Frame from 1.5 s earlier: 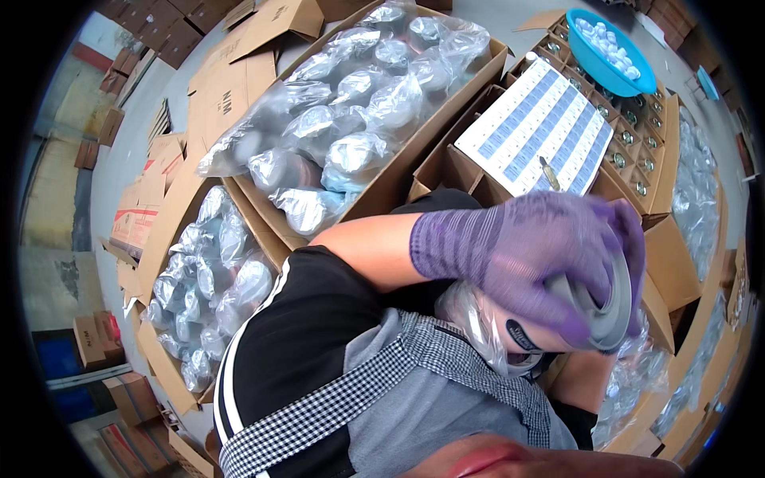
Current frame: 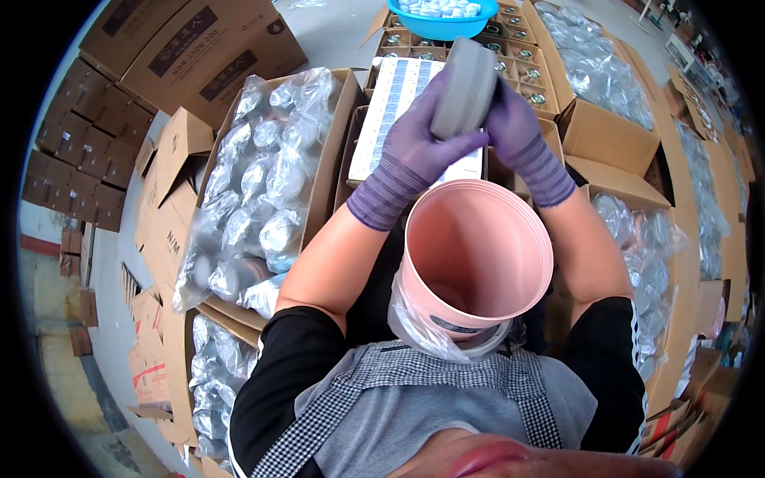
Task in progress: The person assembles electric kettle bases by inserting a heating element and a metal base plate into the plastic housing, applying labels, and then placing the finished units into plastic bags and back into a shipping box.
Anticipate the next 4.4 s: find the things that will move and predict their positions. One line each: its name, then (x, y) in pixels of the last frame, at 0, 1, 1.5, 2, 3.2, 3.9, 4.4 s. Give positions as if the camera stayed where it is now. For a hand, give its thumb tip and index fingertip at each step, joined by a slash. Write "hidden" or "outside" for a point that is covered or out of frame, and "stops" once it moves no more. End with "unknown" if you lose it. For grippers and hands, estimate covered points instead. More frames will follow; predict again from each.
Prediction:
round gray base cap: (464, 90) (497, 88) (509, 138) (523, 150) (548, 181) stops
shiny silver inner liner: hidden hidden hidden hidden (488, 145) (462, 98) (435, 63)
left hand: (484, 142)/(462, 83) (490, 143)/(499, 85) (389, 99)/(388, 89) (439, 144)/(458, 135) (446, 151)/(448, 134) (412, 52)/(466, 73) (393, 55)/(451, 70)
right hand: (463, 110)/(469, 72) (480, 104)/(482, 69) (507, 131)/(523, 115) (519, 149)/(530, 136) (493, 137)/(493, 99) (496, 149)/(473, 118) (461, 147)/(438, 137)

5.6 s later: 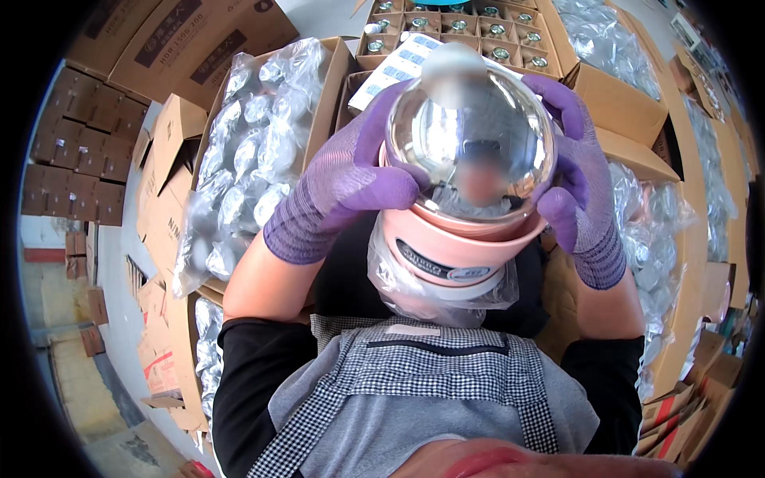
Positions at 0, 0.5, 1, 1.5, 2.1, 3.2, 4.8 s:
pink plastic kettle housing: (452, 239) (452, 245) (440, 238) (436, 226) (433, 218) (464, 221) (443, 237)
round gray base cap: (552, 143) (552, 143) (552, 143) (547, 154) (574, 154) (485, 145) (454, 158)
shiny silver inner liner: (470, 146) (461, 182) (451, 185) (438, 182) (437, 172) hidden hidden
black quality sticker: (442, 265) (440, 290) (432, 279) (424, 267) (417, 254) (450, 239) (433, 242)
left hand: (413, 189)/(425, 77) (390, 172)/(459, 109) (402, 234)/(487, 142) (399, 204)/(459, 164) (428, 144)/(440, 90) (496, 188)/(480, 131) (389, 126)/(420, 100)
right hand: (513, 197)/(513, 152) (526, 231)/(521, 238) (528, 174)/(489, 122) (551, 140)/(553, 119) (574, 155)/(587, 136) (493, 113)/(467, 95) (493, 129)/(452, 127)

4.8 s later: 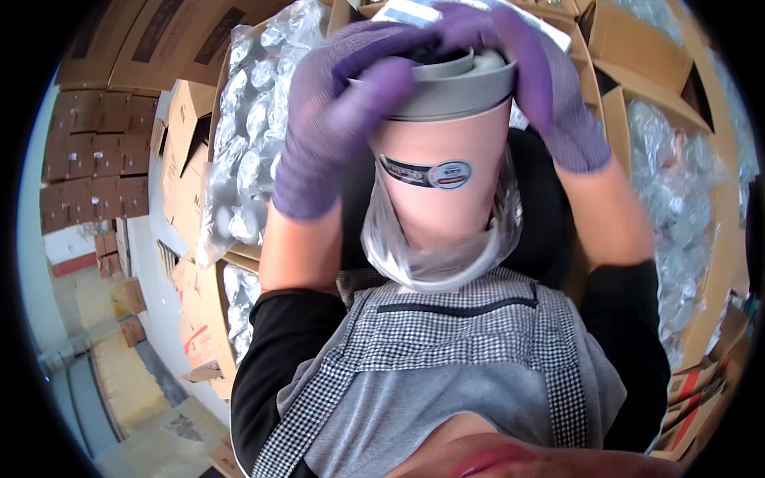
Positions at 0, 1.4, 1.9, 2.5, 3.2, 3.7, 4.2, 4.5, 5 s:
pink plastic kettle housing: (440, 167) (438, 180) (450, 237) (434, 239) (481, 241) (450, 233) (389, 209) (420, 138) (423, 158)
round gray base cap: (440, 78) (458, 91) (486, 100) (509, 231) (555, 245) (502, 214) (440, 134) (414, 53) (417, 63)
clear plastic bag: (440, 249) (414, 252) (443, 260) (401, 255) (428, 251) (416, 249) (395, 250) (418, 211) (418, 241)
small metal scraper knife: (434, 42) (434, 42) (434, 42) (434, 42) (434, 42) (434, 42) (431, 45) (443, 64) (485, 141)
black quality sticker: (427, 174) (416, 188) (427, 240) (435, 280) (482, 293) (450, 271) (434, 196) (418, 135) (421, 150)
left hand: (353, 52)/(398, 28) (436, 82)/(445, 45) (493, 172)/(466, 98) (436, 89)/(491, 97) (470, 95)/(520, 107) (460, 106)/(507, 116) (422, 224)/(419, 112) (394, 59)/(395, 52) (373, 53)/(385, 51)
right hand: (481, 41)/(436, 48) (522, 47)/(470, 43) (492, 22)/(461, 50) (502, 283)/(469, 228) (571, 291)/(493, 277) (476, 265)/(471, 212) (426, 48)/(422, 40) (473, 30)/(465, 27) (480, 154)/(485, 144)

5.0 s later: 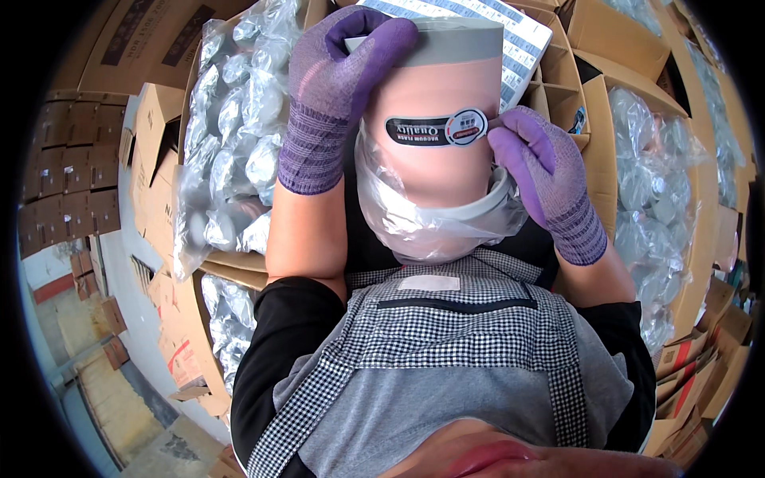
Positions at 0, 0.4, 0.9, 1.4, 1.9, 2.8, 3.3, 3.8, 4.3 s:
pink plastic kettle housing: (436, 137) (437, 136) (441, 132) (450, 147) (502, 197) (444, 188) (436, 196) (427, 199) (416, 204)
round gray base cap: (436, 39) (435, 42) (436, 40) (442, 34) (561, 121) (449, 68) (448, 75) (441, 80) (432, 79)
clear plastic bag: (436, 225) (420, 219) (443, 208) (453, 220) (464, 259) (442, 254) (431, 258) (425, 254) (418, 252)
small metal scraper knife: (493, 124) (498, 115) (508, 99) (524, 71) (533, 113) (540, 171) (543, 168) (529, 169) (540, 162)
black quality sticker: (436, 129) (509, 197) hidden hidden hidden hidden hidden hidden hidden
small blue barcode sticker: hidden hidden hidden hidden (508, 187) (472, 154) (475, 150) stops
left hand: (386, 27)/(394, 29) (404, 33)/(405, 35) (384, 29)/(390, 27) (371, 5)/(423, 10) (502, 117)/(522, 63) (392, 78)/(398, 54) (424, 93)/(405, 69) (435, 91)/(403, 67) (432, 90)/(407, 62)
right hand: (491, 136)/(492, 127) (569, 133)/(559, 120) (584, 104)/(589, 96) (507, 52)/(492, 20) (581, 23)/(575, 60) (518, 174)/(539, 150) (491, 154)/(501, 148) (483, 150)/(498, 151) (491, 153)/(497, 155)

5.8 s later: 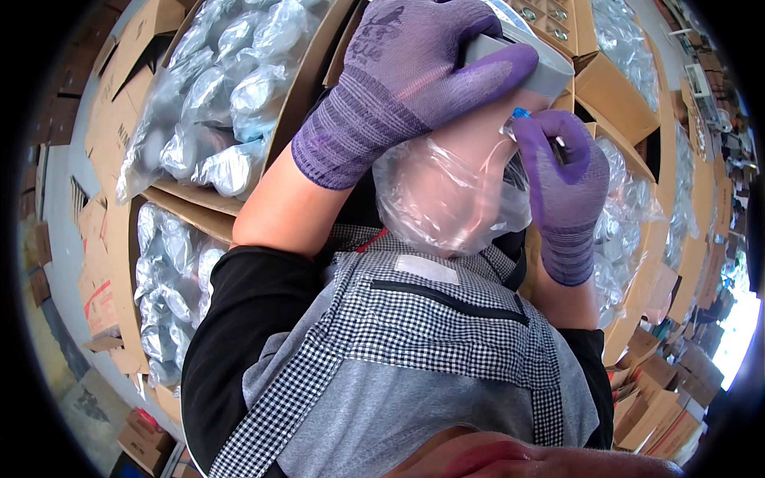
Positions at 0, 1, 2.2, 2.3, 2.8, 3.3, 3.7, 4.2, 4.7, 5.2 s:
pink plastic kettle housing: (460, 155) (456, 159) (477, 124) (475, 119) (486, 112) stops
round gray base cap: (524, 57) (524, 55) (496, 44) (490, 39) (509, 38) stops
clear plastic bag: (448, 201) (441, 201) (488, 169) (493, 166) (517, 165) stops
blue and white label sheet: (530, 32) (530, 32) (530, 32) (530, 32) (515, 35) (503, 8) (506, 11) (506, 10) (489, 20) (559, 30)
small metal scraper knife: (559, 146) (585, 156) hidden hidden hidden hidden hidden hidden hidden (654, 50)
gray and white barcode label: hidden hidden hidden hidden hidden hidden hidden hidden outside (592, 22)
left hand: (527, 67)/(504, 35) (530, 72)/(487, 38) (481, 43)/(472, 24) (480, 44)/(470, 20) outside (504, 102)/(523, 67) (518, 97)/(516, 77) (519, 86)/(520, 79) outside (622, 1)/outside
right hand: (515, 130)/(522, 130) (520, 144)/(539, 130) (557, 151)/(559, 147) (551, 144)/(555, 136) (549, 76)/(550, 75) (525, 98)/(516, 95) (517, 97)/(511, 92) (519, 94)/(517, 97) (516, 83)/(520, 81) (629, 37)/(606, 21)

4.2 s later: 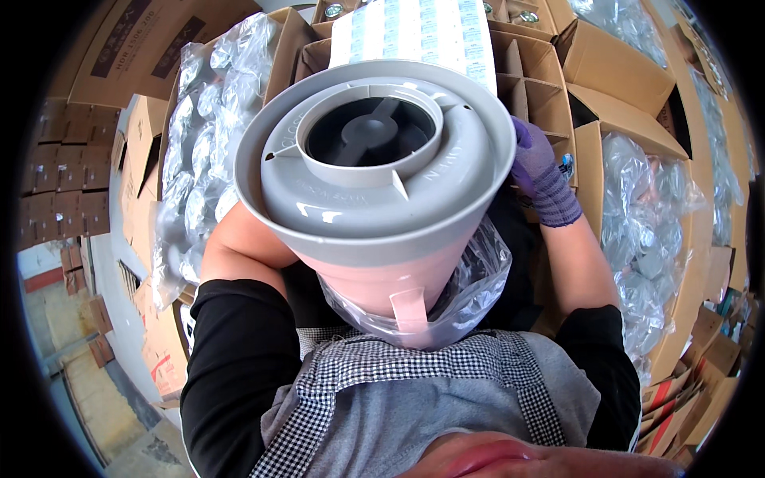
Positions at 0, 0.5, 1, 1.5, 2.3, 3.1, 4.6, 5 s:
pink plastic kettle housing: (385, 269) (385, 269) (385, 269) (398, 246) (394, 229) (401, 209) (387, 414) (519, 291)
round gray base cap: (374, 149) (374, 149) (374, 149) (404, 89) (406, 77) (417, 74) (633, 211) (642, 314)
clear plastic bag: (424, 313) (424, 313) (424, 313) (402, 330) (395, 311) (396, 292) (419, 429) (501, 282)
blue and white label sheet: (412, 42) (433, 44) (440, 64) stops
small metal scraper knife: hidden hidden hidden (512, 232) (469, 202) (468, 172) hidden (315, 229)
gray and white barcode label: hidden (399, 29) (445, 36) (405, 222) (390, 181) (389, 163) hidden (590, 377)
left hand: (481, 123)/(481, 113) (387, 27)/(398, 24) (261, 28)/outside (347, 237)/(342, 219) (353, 183)/(332, 180) (336, 144)/(334, 85) unknown
right hand: (485, 133)/(487, 135) (492, 107)/(499, 99) (540, 14)/(489, 3) (442, 202)/(452, 186) (404, 170)/(434, 164) (416, 151)/(468, 99) (477, 450)/(435, 421) (656, 313)/(647, 277)

